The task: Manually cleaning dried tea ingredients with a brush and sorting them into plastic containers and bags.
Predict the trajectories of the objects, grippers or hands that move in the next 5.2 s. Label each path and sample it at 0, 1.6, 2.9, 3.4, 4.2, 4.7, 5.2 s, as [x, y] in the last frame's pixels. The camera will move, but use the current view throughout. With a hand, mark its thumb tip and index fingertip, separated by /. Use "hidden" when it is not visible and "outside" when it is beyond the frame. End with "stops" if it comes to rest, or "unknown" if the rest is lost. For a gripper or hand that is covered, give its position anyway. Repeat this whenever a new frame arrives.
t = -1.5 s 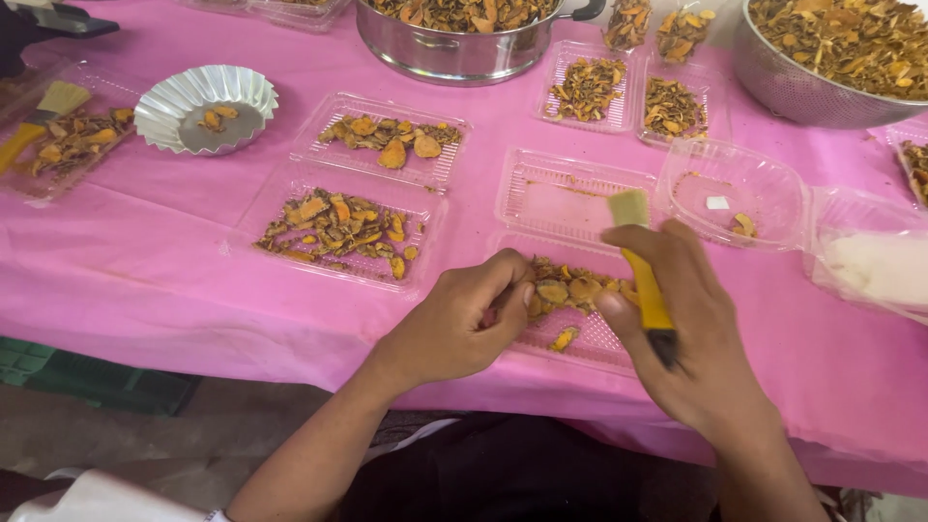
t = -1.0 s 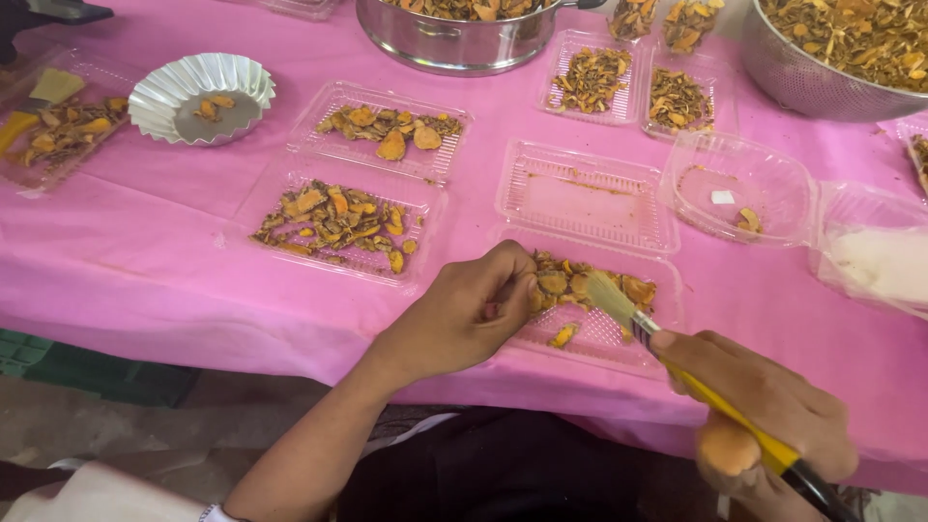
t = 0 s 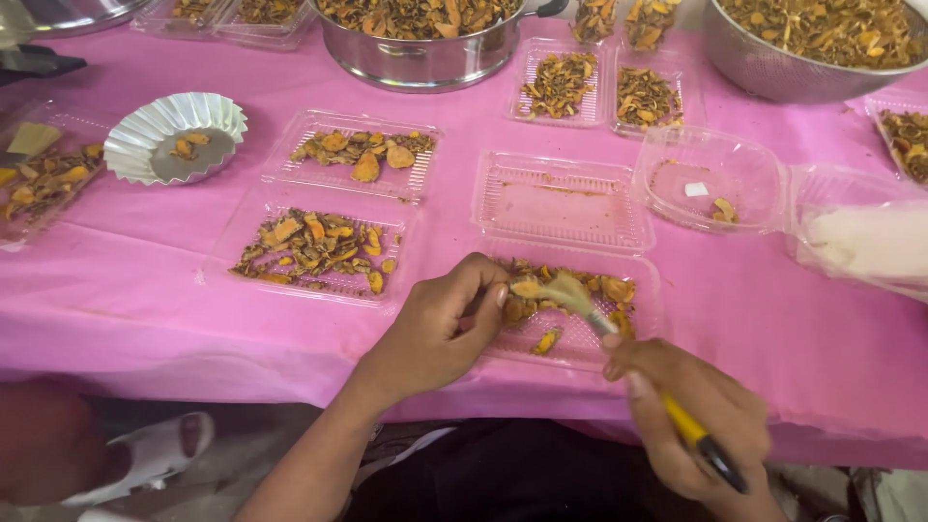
yellow-handled paintbrush: [647, 380] [894, 60] [593, 239] [639, 238] [625, 350] [613, 355] [649, 343]
oval dried orange slice: [528, 289] [707, 182] stops
broad dried orange-brown slice: hidden [569, 290] [561, 276] [568, 259] [534, 250] stops
left hand: [505, 295]/[508, 305] [509, 133]/[454, 14] [545, 263]/[550, 257] [540, 270]/[556, 260] [517, 269]/[502, 277] [522, 265]/[500, 275] [519, 273]/[497, 278]
right hand: [636, 374]/[613, 373] [830, 60]/[808, 5] [564, 299]/[562, 290] [573, 263]/[562, 259] [633, 362]/[600, 336] [616, 386]/[583, 349] [651, 352]/[615, 340]

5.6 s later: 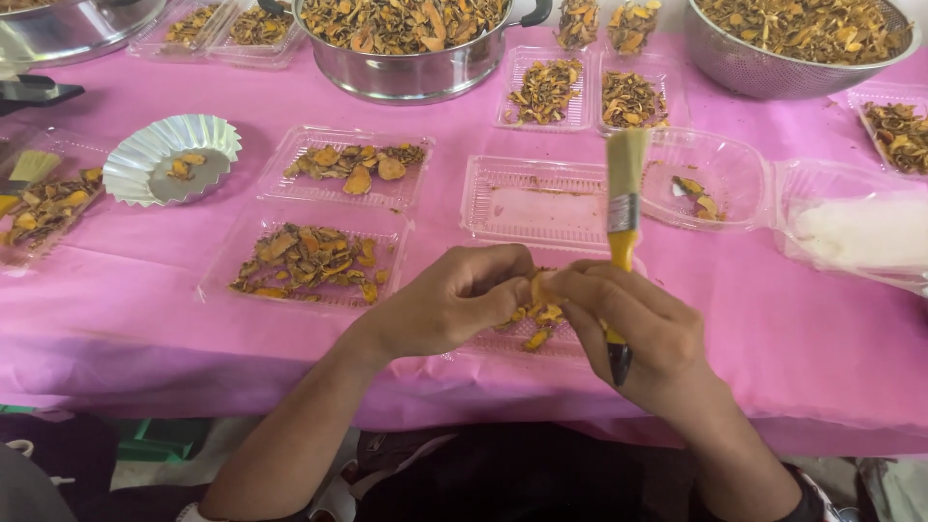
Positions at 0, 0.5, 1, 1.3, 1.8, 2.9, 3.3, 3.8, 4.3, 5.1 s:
yellow-handled paintbrush: [622, 255] [653, 267] [643, 336] [614, 340] [623, 260] [612, 262] [634, 264] [687, 349] [602, 314] [592, 351]
broad dried orange-brown slice: [539, 286] [534, 258] [533, 247] [531, 248] [549, 280] [690, 174] stops
jagged pointed dried slice: hidden hidden hidden hidden hidden hidden [557, 276] [532, 246] [525, 247] [534, 239]
left hand: [533, 290]/[522, 306] [529, 264]/[507, 280] [528, 249]/[513, 269] [519, 250]/[514, 268] [530, 285]/[529, 299] [501, 301]/[508, 296] [544, 293]/[544, 306] [516, 257]/[521, 281] [513, 257]/[500, 289] [511, 258]/[510, 285]
right hand: [562, 300]/[550, 287] [645, 288]/[635, 231] [665, 387]/[624, 357] [648, 408]/[596, 376] [572, 291]/[570, 279] [572, 307]/[561, 303] [586, 272]/[575, 274] [717, 334]/[697, 276] [617, 348]/[602, 309] [613, 391]/[591, 352]

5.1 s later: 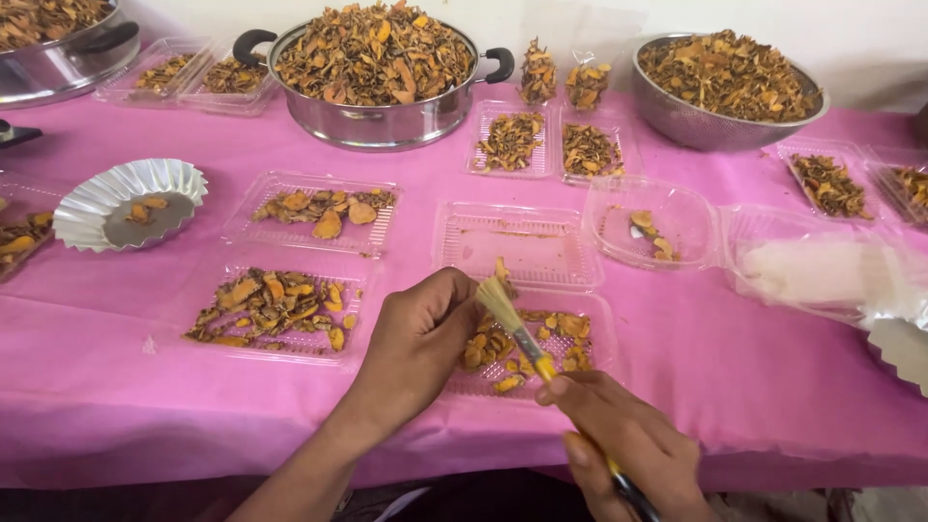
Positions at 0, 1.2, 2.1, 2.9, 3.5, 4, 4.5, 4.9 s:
yellow-handled paintbrush: [560, 391] [599, 352] [588, 315] [577, 387] [576, 387] [557, 288] [667, 209] [621, 261]
jagged pointed dried slice: [502, 281] [492, 295] [506, 324] [480, 293] [480, 287] [508, 310] [572, 246] [615, 203]
left hand: [480, 300]/[480, 327] [479, 303]/[466, 336] [494, 335]/[478, 350] [474, 307]/[463, 324] [470, 309]/[463, 320] [487, 324]/[487, 327] [470, 346]/[474, 347] [469, 351]/[470, 356]
right hand: [582, 432]/[559, 393] [581, 379]/[573, 352] [589, 326]/[566, 318] [596, 412]/[572, 367] [597, 415]/[571, 370] [531, 312]/[525, 302] [653, 216]/[634, 215] [595, 336]/[582, 333]

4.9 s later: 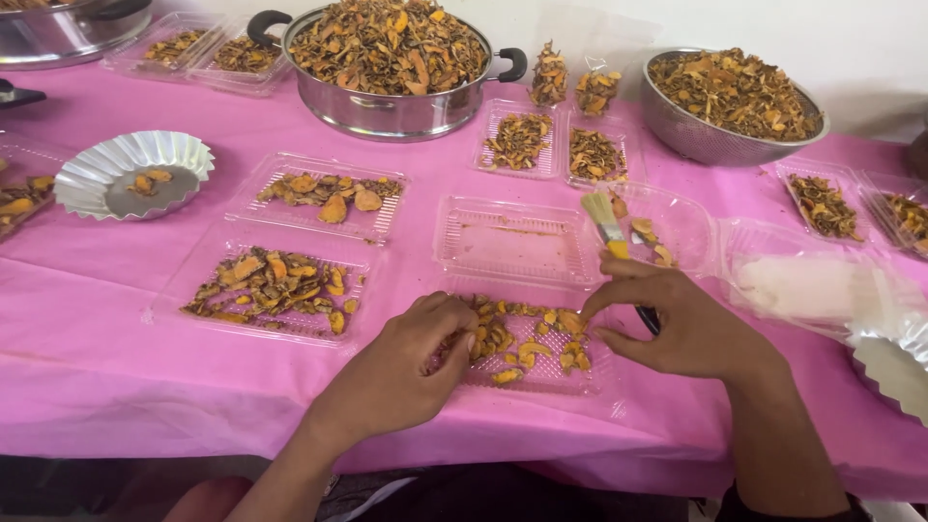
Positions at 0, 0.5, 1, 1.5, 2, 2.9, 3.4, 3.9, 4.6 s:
yellow-handled paintbrush: [624, 262] [615, 264] [592, 275] [711, 333] [579, 400] [606, 386] [616, 381] [585, 359] [558, 296]
round dried orange slice: hidden [570, 322] [534, 319] [516, 296] [511, 289] [515, 278] [528, 270] [501, 267] [512, 293]
left hand: [470, 341]/[471, 346] [470, 347]/[476, 348] [519, 330]/[541, 311] [495, 303]/[491, 311] [488, 299]/[492, 303] [497, 287]/[497, 291] [510, 276]/[513, 280] [485, 275]/[484, 281] [502, 290]/[499, 311]
right hand: [594, 334]/[581, 331] [586, 324]/[581, 334] [563, 317]/[552, 327] [805, 385]/[756, 320] [598, 405]/[578, 385] [620, 391]/[609, 375] [635, 374]/[612, 362] [615, 377]/[598, 356] [531, 313]/[522, 297]

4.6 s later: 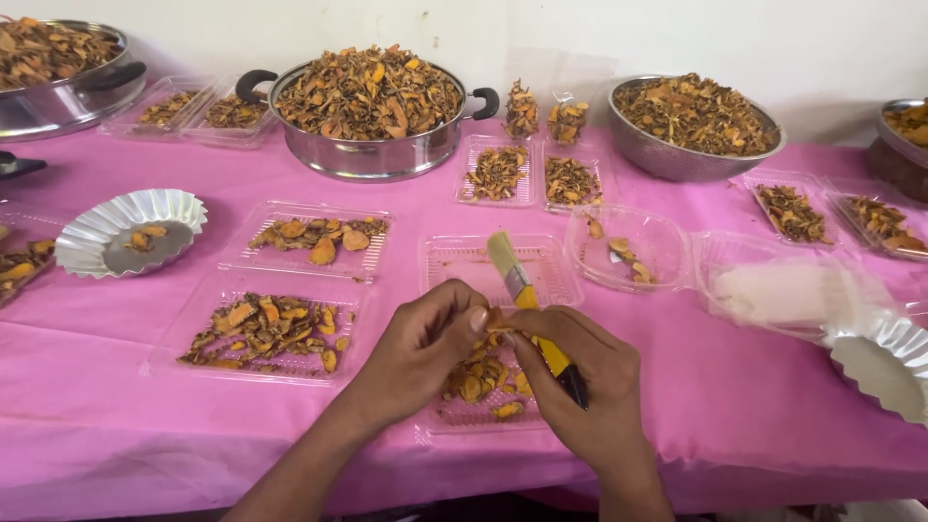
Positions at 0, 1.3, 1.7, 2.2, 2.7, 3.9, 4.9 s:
yellow-handled paintbrush: [535, 319] [575, 380] [585, 418] [570, 404] [606, 312] [592, 297] [605, 357]
round dried orange slice: [496, 319] [486, 300] [498, 311] [491, 305] [500, 321] [618, 233] [618, 233]
left hand: [484, 317]/[484, 337] [474, 323]/[466, 334] [484, 323]/[487, 330] [474, 329]/[473, 340] [479, 332]/[474, 344] [483, 324]/[486, 332] [478, 343]/[470, 338]
right hand: [511, 337]/[502, 322] [594, 390]/[577, 360] [596, 399]/[574, 379] [583, 408]/[565, 385] [585, 331]/[569, 314] [570, 348]/[568, 358] [621, 376]/[579, 340]

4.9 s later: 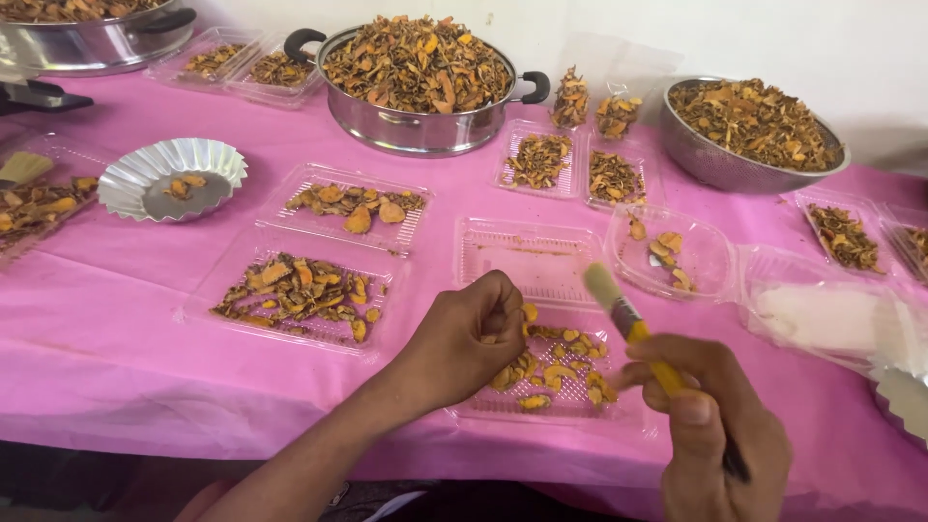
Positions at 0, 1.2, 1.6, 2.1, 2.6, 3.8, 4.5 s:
yellow-handled paintbrush: [661, 370] [621, 423] [571, 328] [586, 331] [631, 424] [719, 255] [618, 324]
small dried yellow slice: [529, 312] [529, 307] [534, 331] [540, 334] [532, 328] hidden hidden
left hand: [513, 337]/[506, 332] [518, 324]/[510, 324] [532, 331]/[522, 346] [533, 349]/[521, 358] [518, 334]/[521, 346] [502, 311]/[509, 293] [535, 341]/[532, 350]
right hand: [683, 394]/[629, 349] [662, 434]/[601, 410] [547, 349]/[540, 340] [572, 343]/[569, 334] [640, 433]/[618, 397] [691, 264]/[651, 250] [570, 358]/[562, 353]

